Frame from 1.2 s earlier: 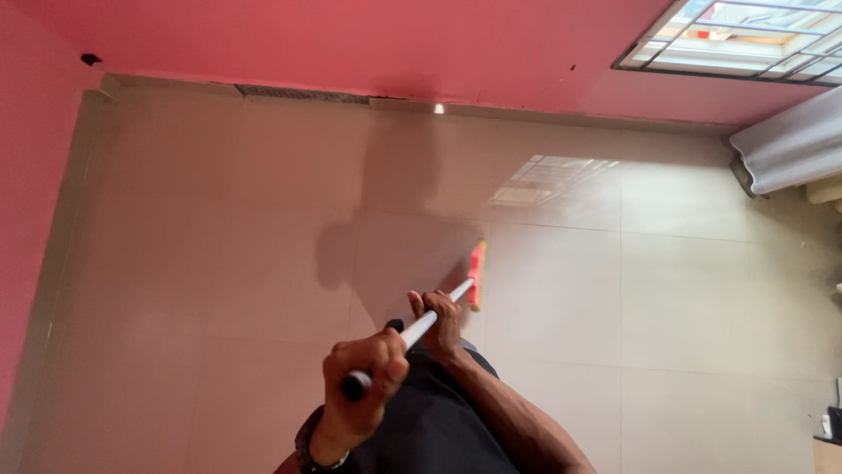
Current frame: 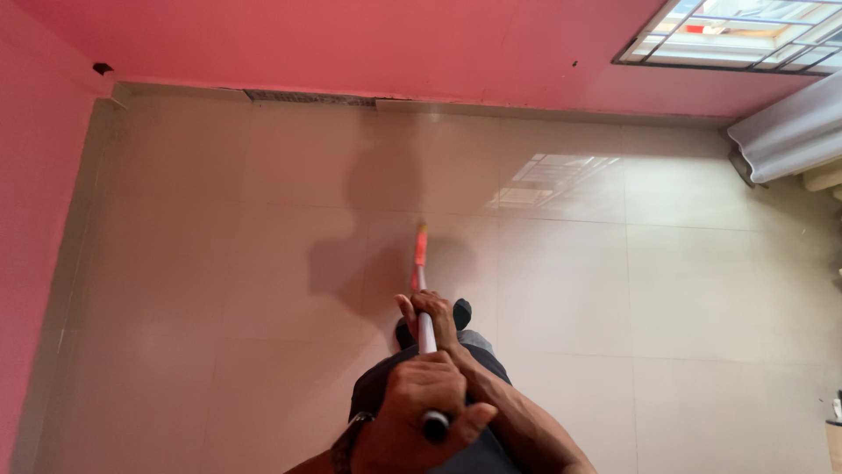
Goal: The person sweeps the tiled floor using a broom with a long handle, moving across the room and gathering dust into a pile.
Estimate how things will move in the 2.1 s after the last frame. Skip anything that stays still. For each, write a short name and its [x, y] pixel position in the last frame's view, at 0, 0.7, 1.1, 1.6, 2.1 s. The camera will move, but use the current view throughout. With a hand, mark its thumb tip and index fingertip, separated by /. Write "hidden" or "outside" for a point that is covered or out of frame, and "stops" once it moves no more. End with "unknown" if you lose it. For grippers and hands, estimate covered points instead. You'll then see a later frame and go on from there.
red-headed broom with long white handle: [422, 284] [429, 304] [395, 302] [474, 306] [478, 311]
left hand: [491, 405]/[437, 418] [422, 376]/[389, 402] [507, 412]/[489, 423] [455, 386]/[430, 400] [463, 363]/[438, 396]
right hand: [400, 296]/[417, 315] [394, 313]/[411, 328] [382, 319]/[398, 327] [425, 308]/[441, 327] [426, 322]/[445, 335]

